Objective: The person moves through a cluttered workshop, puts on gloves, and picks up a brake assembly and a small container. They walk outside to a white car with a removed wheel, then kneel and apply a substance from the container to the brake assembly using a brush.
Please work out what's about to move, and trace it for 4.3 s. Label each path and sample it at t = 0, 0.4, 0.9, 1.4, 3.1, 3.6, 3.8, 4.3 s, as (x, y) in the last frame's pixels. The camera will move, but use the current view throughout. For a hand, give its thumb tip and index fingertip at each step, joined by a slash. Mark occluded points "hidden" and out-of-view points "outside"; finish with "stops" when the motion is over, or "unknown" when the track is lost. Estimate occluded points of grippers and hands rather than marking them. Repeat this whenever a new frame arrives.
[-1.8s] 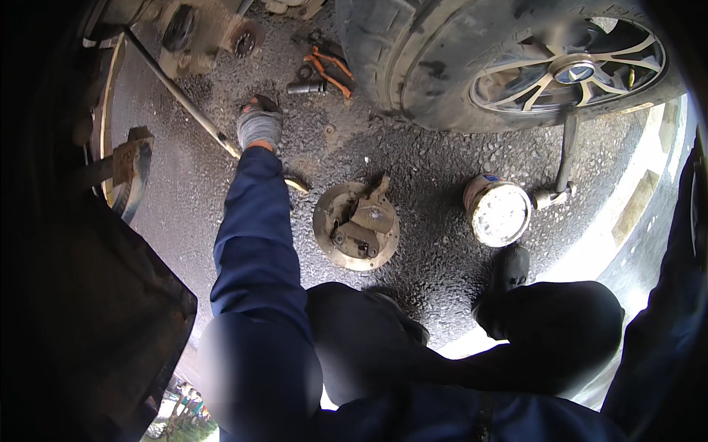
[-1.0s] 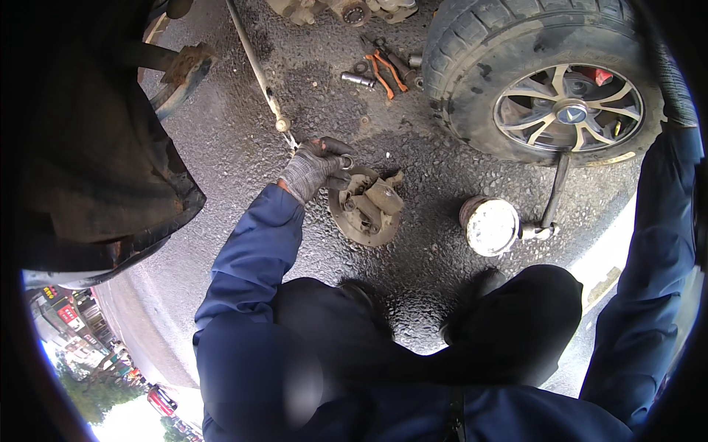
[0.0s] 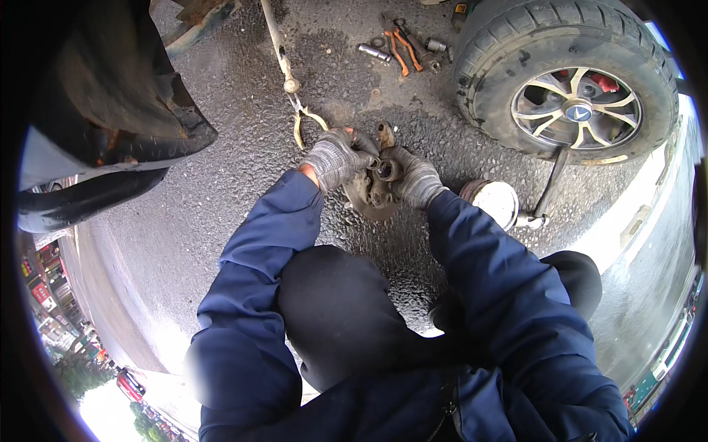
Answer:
small metal bushing ring: (373, 162) (383, 168) (383, 167) (381, 168) (385, 176) hidden hidden hidden
left hand: (369, 161)/(370, 156) (379, 166)/(369, 147) (371, 177)/(371, 165) (375, 192)/(381, 173) (346, 155)/(339, 135) (356, 160)/(363, 132) (351, 158)/(357, 136) (353, 162)/(350, 141)
right hand: (384, 183)/(379, 158) (389, 183)/(383, 153) (389, 183)/(383, 156) (379, 187)/(380, 159) (382, 169)/(375, 157) (403, 139)/(396, 119) (406, 121)/(404, 110) (367, 73)/(369, 74)

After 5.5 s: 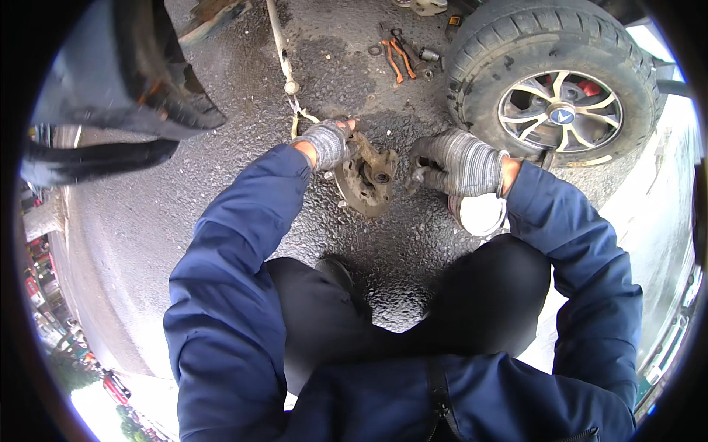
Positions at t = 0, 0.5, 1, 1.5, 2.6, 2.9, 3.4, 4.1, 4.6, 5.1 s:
rusty brake disc and knuckle assembly: (366, 177) (370, 176) (370, 175) (368, 172) (371, 175) (384, 170) (389, 166) (391, 168) (387, 164) (389, 169)
long silver socket: (426, 162) (408, 139) (409, 179) (388, 192) (425, 171) (431, 159) (423, 151) (430, 140) (417, 143) (429, 136)
left hand: (355, 148)/(354, 123) (359, 141)/(360, 118) (364, 138)/(362, 116) (366, 137)/(361, 116) (374, 140)/(361, 123) (371, 128)/(361, 120) (368, 127)/(364, 119) (368, 124)/(362, 122) (360, 133)/(361, 130) (362, 137)/(361, 136)
right hand: (421, 175)/(414, 164) (424, 152)/(424, 144) (393, 190)/(401, 177) (378, 210)/(367, 185) (403, 166)/(411, 155) (411, 159)/(418, 145) (405, 151)/(416, 138) (404, 143)/(413, 133) stops

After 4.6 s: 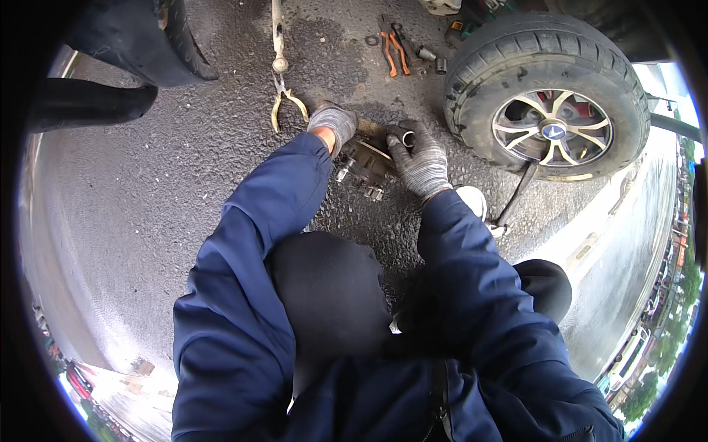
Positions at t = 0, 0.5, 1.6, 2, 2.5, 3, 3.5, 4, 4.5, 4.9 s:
rusty brake disc and knuckle assembly: (368, 158) (370, 164) (363, 160) (364, 163) (357, 189) (357, 189) (357, 189) (366, 204) (398, 207) (422, 212)
long silver socket: (408, 139) (421, 134) (405, 133) (423, 130) (415, 147) (389, 119) (356, 128) (387, 163) (382, 202) (377, 194)
left hand: (343, 123)/(344, 119) (345, 127)/(343, 126) (337, 127)/(335, 128) (344, 118)/(338, 120) (350, 137)/(345, 130) (374, 140)/(376, 111) (352, 138)/(347, 132) (379, 180)/(379, 162) (369, 211)/(375, 193) (365, 209)/(370, 186)
right hand: (396, 138)/(404, 128) (391, 140)/(402, 131) (391, 132)/(400, 124) (400, 128)/(402, 127) (394, 138)/(395, 138) (391, 119)/(379, 118) (380, 157)/(380, 166) (380, 195)/(394, 172) (400, 211)/(400, 187) (502, 207)/(497, 189)

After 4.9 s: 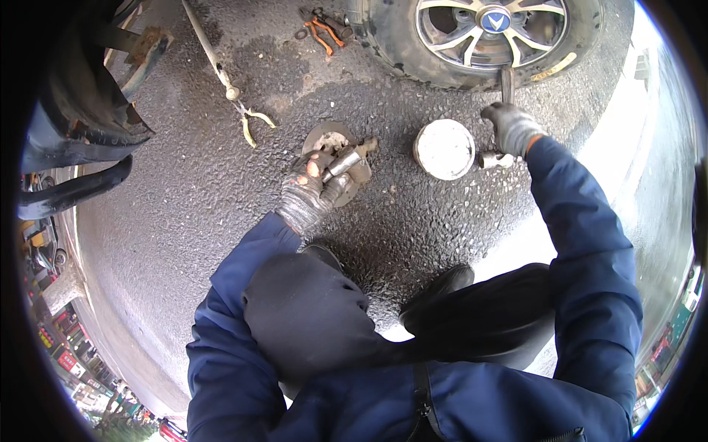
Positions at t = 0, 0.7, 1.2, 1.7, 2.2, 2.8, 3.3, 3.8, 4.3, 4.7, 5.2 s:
rusty brake disc and knuckle assembly: (335, 158) (335, 158) (335, 158) (323, 163) (315, 170) (301, 182) (307, 177) (316, 168) (319, 167) (323, 181) (337, 161)
long silver socket: (343, 164) (329, 149) (344, 128) (343, 166) (344, 166) (338, 178) (338, 179) (337, 171) (341, 168) (347, 166) (350, 157)
dark-handled hammer: (504, 130) (498, 171) (502, 198) (457, 163) (353, 137) (351, 140) (358, 136) (361, 135) (316, 136) (250, 206) (214, 207)
left hand: (337, 182)/(333, 159) (323, 164)/(313, 160) (345, 142)/(329, 140) (347, 177)/(330, 171) (351, 170)/(335, 172) (340, 173)/(329, 172) (325, 177)/(324, 169) (354, 164)/(337, 161) (345, 171)/(330, 164) (349, 169)/(346, 155) (353, 162)/(356, 156)
right hand: (494, 131)/(483, 113) (510, 186)/(508, 170) (501, 215)/(498, 200) (459, 194)/(461, 174) (364, 162)/(364, 149) (357, 162)/(353, 150) (358, 159)/(355, 144) (361, 157)/(358, 145) (334, 158)/(338, 132) (290, 219)/(280, 190) (256, 216)/(231, 182)

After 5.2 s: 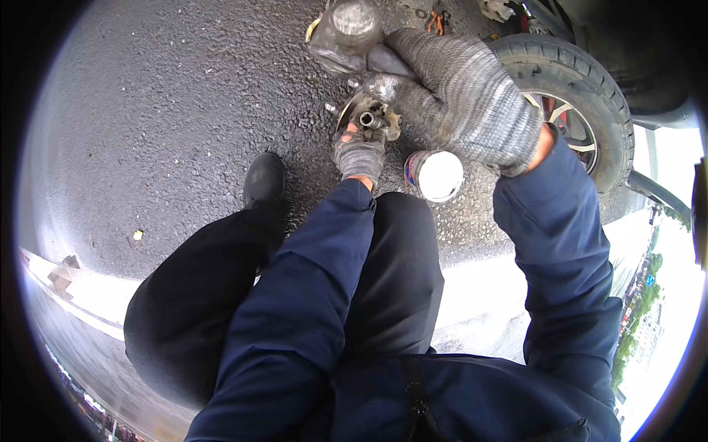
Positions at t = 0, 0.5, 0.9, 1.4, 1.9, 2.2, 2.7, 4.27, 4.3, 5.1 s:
rusty brake disc and knuckle assembly: (368, 114) (373, 122) (384, 114) (380, 118) (400, 119) stops
long silver socket: (367, 119) (381, 119) (371, 121) (380, 119) (370, 120) (374, 120) (386, 125) hidden hidden (379, 122)
dark-handled hammer: (366, 46) (376, 86) (497, 88) (445, 82) (486, 87) (487, 103) (513, 99) (442, 118) (444, 118) (478, 194)
left hand: (369, 125)/(368, 123) (374, 127)/(376, 126) (386, 130)/(374, 116) (386, 129)/(374, 126) (383, 128)/(377, 118) (385, 123)/(379, 114) (392, 133)/(381, 127) (390, 131)/(389, 130) (391, 131)/(389, 129) (387, 130)/(379, 124)
right hand: (384, 92)/(379, 48) (380, 101)/(384, 77) (435, 87)/(437, 52) (392, 96)/(381, 63) (448, 103)/(455, 90) (459, 112)/(461, 93) (431, 101)/(435, 78) (421, 140)/(421, 112) (420, 140)/(420, 113) (467, 206)/(475, 202)

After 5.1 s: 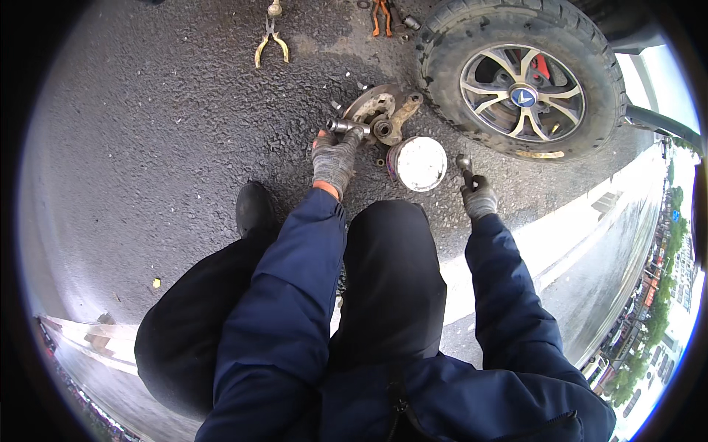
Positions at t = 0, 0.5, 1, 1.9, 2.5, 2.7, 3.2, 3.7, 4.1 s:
long silver socket: (345, 126) (341, 128) (313, 151) hidden hidden hidden hidden hidden hidden
dark-handled hammer: (467, 172) (473, 222) stops
small grease tub: (416, 164) (423, 162) (424, 162) (449, 173) (439, 169) (437, 165) (450, 163) (462, 166) (492, 176)
round white lid: (421, 164) (430, 162) (426, 161) (483, 180) (563, 200) (543, 192) hidden hidden hidden
left hand: (355, 132)/(347, 127) (351, 132)/(345, 126) (321, 152)/(315, 150) (405, 193)/(397, 154) (372, 143)/(406, 152) (369, 141)/(405, 152) (391, 141)/(415, 150) (430, 197)/(425, 151) (444, 179)/(434, 143)
right hand: (463, 186)/(471, 181) (418, 166)/(440, 143) (400, 187)/(417, 136) (425, 191)/(453, 150) (524, 190)/(493, 153) (514, 184)/(490, 154) (454, 177)/(454, 157) (439, 169)/(439, 153) (447, 166)/(452, 154)

